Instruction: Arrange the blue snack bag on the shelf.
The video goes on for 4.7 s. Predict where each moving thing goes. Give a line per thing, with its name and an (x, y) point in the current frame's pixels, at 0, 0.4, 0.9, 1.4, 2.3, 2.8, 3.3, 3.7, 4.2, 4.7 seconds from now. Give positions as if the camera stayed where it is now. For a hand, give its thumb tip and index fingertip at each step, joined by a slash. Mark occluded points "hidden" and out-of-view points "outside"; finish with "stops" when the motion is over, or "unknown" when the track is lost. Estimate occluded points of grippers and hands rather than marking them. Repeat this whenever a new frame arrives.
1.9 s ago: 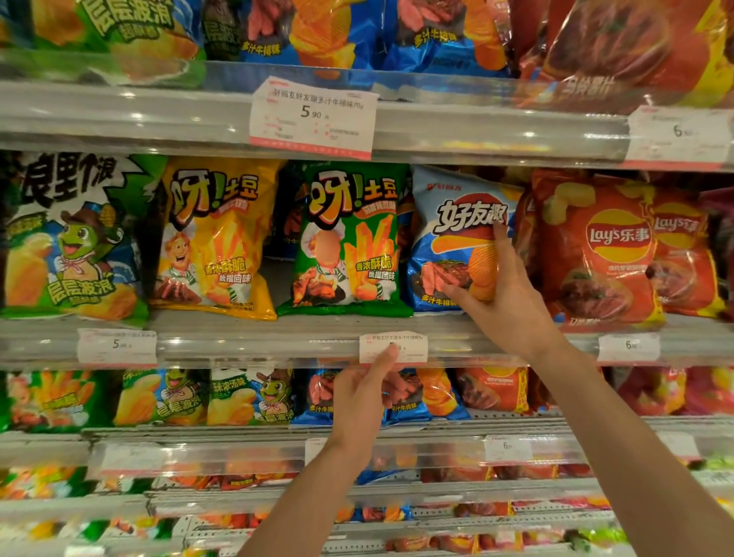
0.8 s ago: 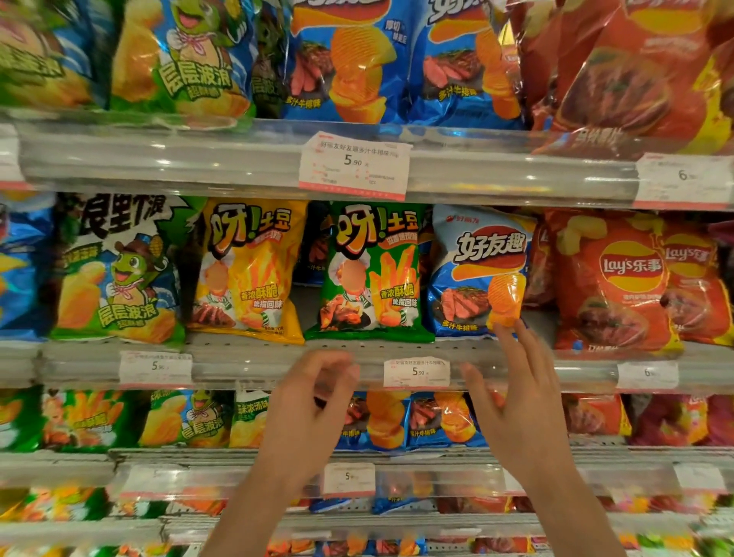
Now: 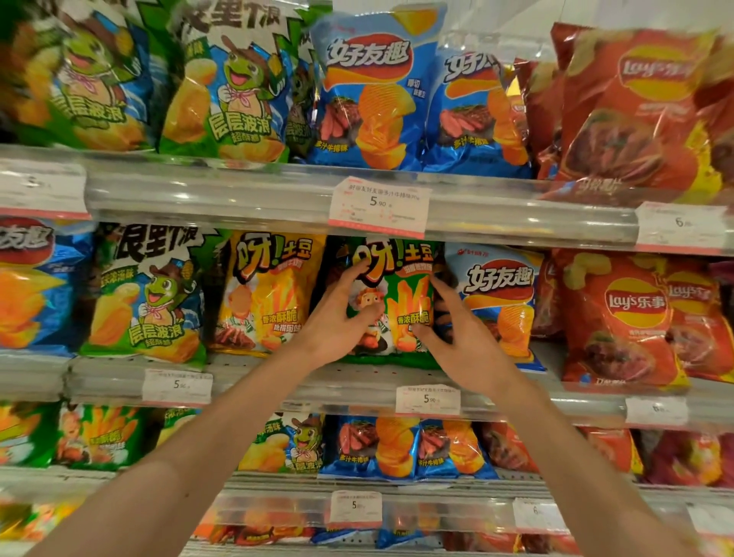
green potato-stick bag with chef: (384, 301) (402, 301) (387, 313) (258, 375) outside outside outside outside outside (56, 280)
blue steak-flavor chip bag: (39, 285) (39, 285) (39, 285) (39, 285) (39, 285) (39, 285) (16, 279) outside (56, 312) (54, 306)
left hand: (381, 305)/(369, 256) (401, 292)/(383, 244) (375, 313)/(348, 262) (251, 393)/(205, 334) outside outside outside outside outside outside
right hand: (412, 327)/(431, 273) (434, 320)/(445, 275) (419, 331)/(426, 272) (302, 406)/(310, 323) outside outside/(80, 272) outside/(58, 259) outside/(27, 255) (29, 285)/(97, 281) (28, 281)/(107, 286)

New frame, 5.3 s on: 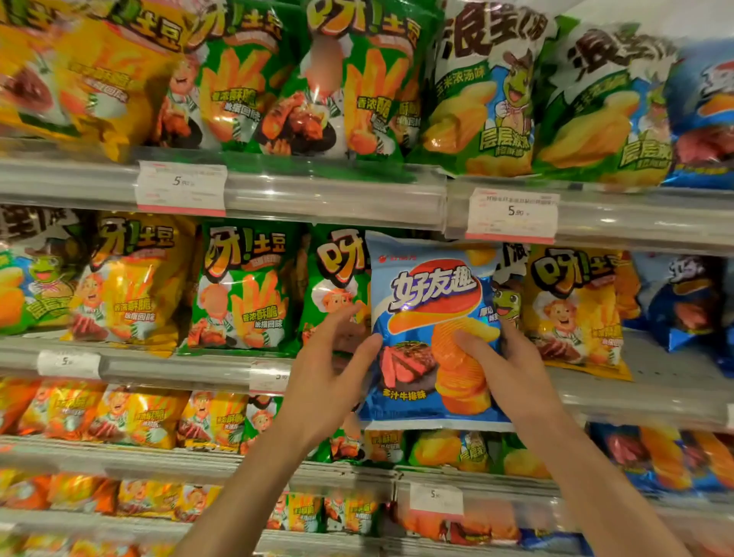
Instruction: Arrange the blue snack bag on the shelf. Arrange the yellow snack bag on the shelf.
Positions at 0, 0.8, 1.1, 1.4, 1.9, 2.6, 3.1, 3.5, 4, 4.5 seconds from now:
blue steak-flavor chip bag: (434, 331) (574, 353) (705, 346) outside (701, 317) (710, 320) (722, 321) (710, 321) stops
yellow potato-stick bag with chef: (573, 308) (573, 308) (573, 308) (573, 308) (573, 308) (573, 308) (573, 308) (573, 308) (559, 306) (568, 307)
left hand: (378, 339)/(367, 305) (553, 371)/(513, 323) (699, 365)/(653, 321) (721, 329)/(688, 280) (690, 323)/(657, 277) (721, 334)/(670, 286) (730, 351)/(691, 295) (644, 359)/(630, 317) (576, 331)/(561, 290) (577, 323)/(568, 289)
right hand: (457, 333)/(461, 316) (604, 355)/(595, 323) outside/(706, 327) outside outside outside outside (718, 368)/outside (611, 327)/(623, 308) (633, 295)/(631, 285)

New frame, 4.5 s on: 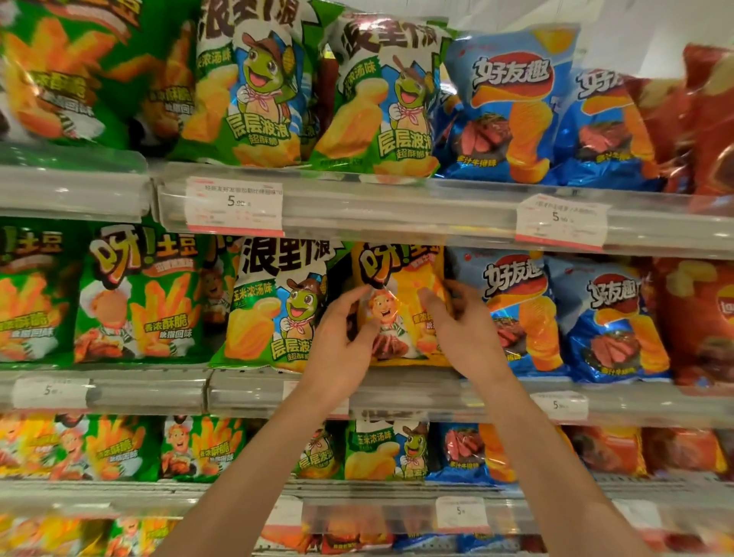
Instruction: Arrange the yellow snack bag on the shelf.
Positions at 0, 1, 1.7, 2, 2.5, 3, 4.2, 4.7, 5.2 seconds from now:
yellow potato-stick bag with chef: (401, 303) (392, 360) outside outside outside outside outside outside outside
left hand: (373, 319)/(370, 284) (354, 371)/(335, 318) outside outside outside outside outside outside outside
right hand: (427, 288)/(442, 279) (439, 371)/(432, 334) outside outside outside outside outside outside outside

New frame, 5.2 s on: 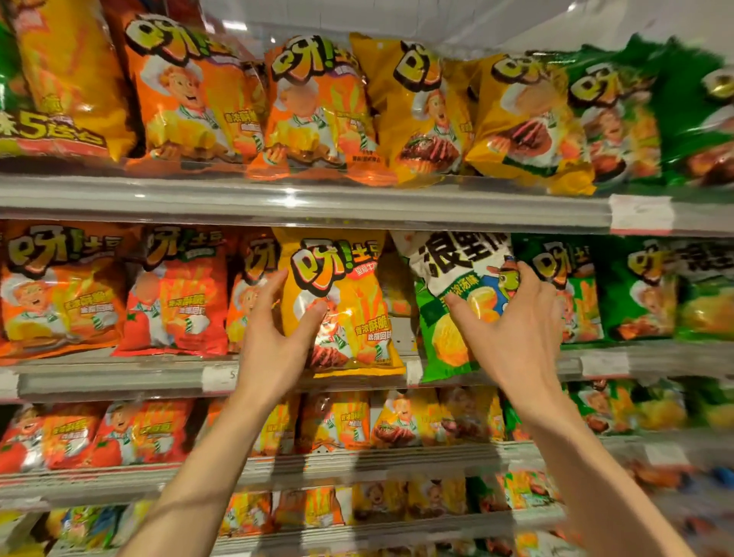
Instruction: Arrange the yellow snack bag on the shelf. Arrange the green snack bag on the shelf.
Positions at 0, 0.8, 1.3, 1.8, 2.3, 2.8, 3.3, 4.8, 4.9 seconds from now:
yellow potato-stick bag with chef: (337, 301) (371, 289) (362, 279) stops
green and white frog chip bag: (461, 301) (500, 309) (409, 319) (404, 357) (696, 413) outside outside outside outside
green and white frog chip bag: (706, 287) (706, 287) (706, 287) (706, 287) (706, 287) (706, 287) (706, 287) (720, 296) (727, 295)
left hand: (324, 304)/(291, 269) (364, 304)/(339, 270) (387, 327)/(372, 293) (378, 372)/(360, 329) (696, 432)/(643, 376) outside outside outside/(711, 263) outside/(720, 262)
right hand: (453, 293)/(527, 261) (496, 307)/(559, 284) (425, 313)/(457, 287) (442, 361)/(446, 349) outside/(728, 415) outside outside outside outside

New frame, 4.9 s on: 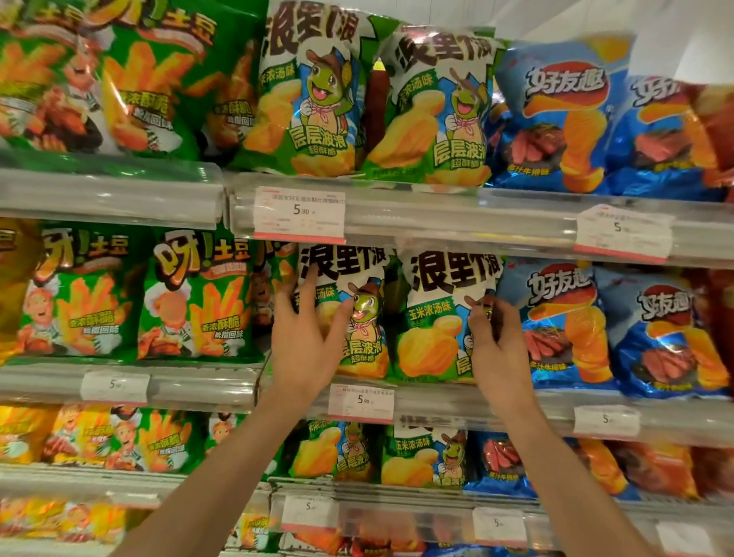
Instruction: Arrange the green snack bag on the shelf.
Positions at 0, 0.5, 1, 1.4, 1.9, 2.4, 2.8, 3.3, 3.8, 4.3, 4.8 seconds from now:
green and white frog chip bag: (344, 310) (334, 307) (334, 307) (330, 300) (330, 300) (330, 300) hidden hidden hidden hidden hidden
left hand: (349, 300)/(313, 265) (339, 298)/(306, 271) (335, 300)/(308, 274) (330, 370)/(309, 330) (271, 434)/(257, 382) outside outside outside outside outside outside
right hand: (479, 310)/(479, 298) (463, 303)/(466, 296) (463, 304)/(465, 297) (450, 382)/(486, 343) (398, 441)/(432, 392) outside/(39, 503) outside outside outside outside outside

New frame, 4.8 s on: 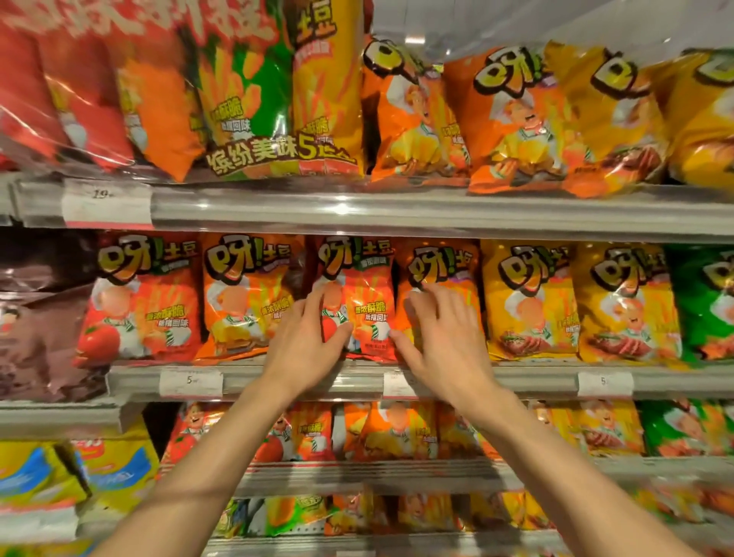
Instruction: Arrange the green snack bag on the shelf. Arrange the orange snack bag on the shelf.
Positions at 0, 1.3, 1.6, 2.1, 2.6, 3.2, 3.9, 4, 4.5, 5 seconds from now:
red tomato potato-stick bag: (356, 299) (311, 313) (193, 315) (168, 317) (240, 299) (258, 296) (260, 295) (259, 296) (248, 295) (248, 295)
orange potato-stick bag with chef: (250, 296) (250, 296) (250, 296) (274, 293) (352, 307) (345, 297) (345, 297) (340, 298) (347, 295) (349, 297)
left hand: (351, 322)/(325, 286) (276, 318)/(260, 278) (157, 337)/(135, 296) (132, 338)/(108, 295) (211, 303)/(197, 269) (221, 314)/(218, 285) (255, 314)/(244, 284) (255, 314)/(244, 285) (325, 331)/(317, 297) (374, 306)/(367, 271)
right hand: (394, 330)/(412, 297) (346, 313)/(358, 289) (276, 295)/(306, 282) (283, 286)/(309, 281) (384, 284)/(402, 284) (381, 291)/(395, 287) (384, 296)/(393, 287) (379, 294)/(389, 287) (379, 302)/(389, 293) (421, 311)/(443, 284)

